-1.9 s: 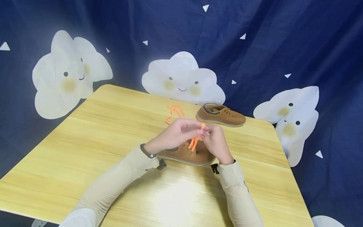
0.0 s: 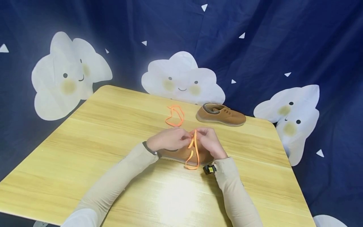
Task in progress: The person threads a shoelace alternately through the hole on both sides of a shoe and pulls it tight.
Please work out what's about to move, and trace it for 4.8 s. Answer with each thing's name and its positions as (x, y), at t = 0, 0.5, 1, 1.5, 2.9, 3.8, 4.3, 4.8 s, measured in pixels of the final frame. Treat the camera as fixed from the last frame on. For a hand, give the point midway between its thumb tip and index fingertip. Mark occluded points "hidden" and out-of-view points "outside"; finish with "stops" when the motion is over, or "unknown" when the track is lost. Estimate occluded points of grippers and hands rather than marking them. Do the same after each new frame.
left hand: (187, 144) (186, 143) (184, 144) (183, 153) (173, 167) (192, 133) (183, 149) (182, 154)
right hand: (191, 134) (198, 151) (201, 155) (201, 157) (200, 146) (195, 143) (201, 142) (198, 154)

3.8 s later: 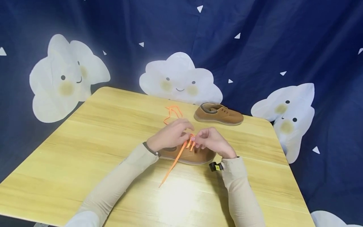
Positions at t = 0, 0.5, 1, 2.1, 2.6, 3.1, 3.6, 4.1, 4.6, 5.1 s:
left hand: (190, 132) (181, 149) (180, 154) (179, 153) (186, 140) (186, 139) (176, 159) (176, 158) (180, 156) (179, 152)
right hand: (193, 142) (199, 142) (196, 154) (196, 146) (190, 141) (192, 141) (198, 152) stops

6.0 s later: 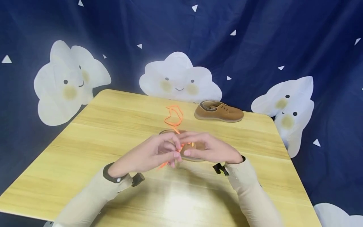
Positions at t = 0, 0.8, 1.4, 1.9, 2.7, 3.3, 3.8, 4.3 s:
orange shoelace: (181, 146) (189, 135) (193, 138) (192, 140) (189, 142) (188, 143) (191, 139) (184, 141)
left hand: (178, 156) (176, 128) (182, 146) (183, 146) (181, 143) (180, 147) (178, 147) (172, 166)
right hand: (179, 151) (192, 127) (206, 122) (192, 129) (185, 139) (184, 139) (191, 149) (194, 150)

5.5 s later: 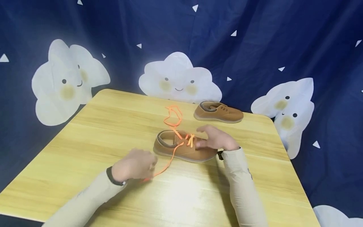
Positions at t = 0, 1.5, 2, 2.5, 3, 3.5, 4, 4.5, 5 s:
orange shoelace: (183, 143) (184, 140) (184, 141) (184, 141) (184, 141) (184, 141) (182, 139) (182, 138) (186, 136)
left hand: (155, 168) (177, 147) (175, 153) (175, 158) (160, 127) (168, 127) (165, 120) (174, 121) (180, 120)
right hand: (194, 138) (186, 140) (184, 135) (194, 151) (194, 152) (194, 151) (194, 151) (190, 135) (182, 122)

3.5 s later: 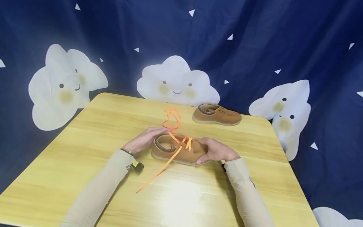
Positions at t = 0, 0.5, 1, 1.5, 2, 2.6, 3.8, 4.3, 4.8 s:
left hand: (166, 130) (163, 123) (172, 123) (179, 123) (180, 135) (180, 135) (175, 126) (170, 124) (180, 129)
right hand: (193, 154) (192, 153) (188, 137) (180, 125) (183, 131) (183, 141) (189, 152) stops

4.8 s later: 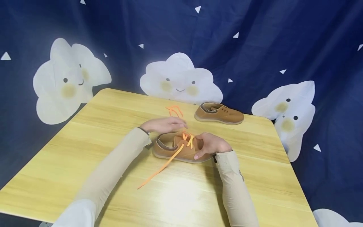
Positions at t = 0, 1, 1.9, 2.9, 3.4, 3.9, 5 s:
brown leather shoe: (184, 149) (184, 149) (184, 150) (166, 136) (142, 129) (137, 130) (137, 129)
orange shoelace: (185, 139) (185, 138) (139, 122) stops
left hand: (183, 127) (177, 129) (152, 139) (142, 132) (119, 127) (114, 127) (183, 120)
right hand: (192, 151) (194, 148) (208, 148) (187, 139) (164, 133) (158, 133) (240, 124)

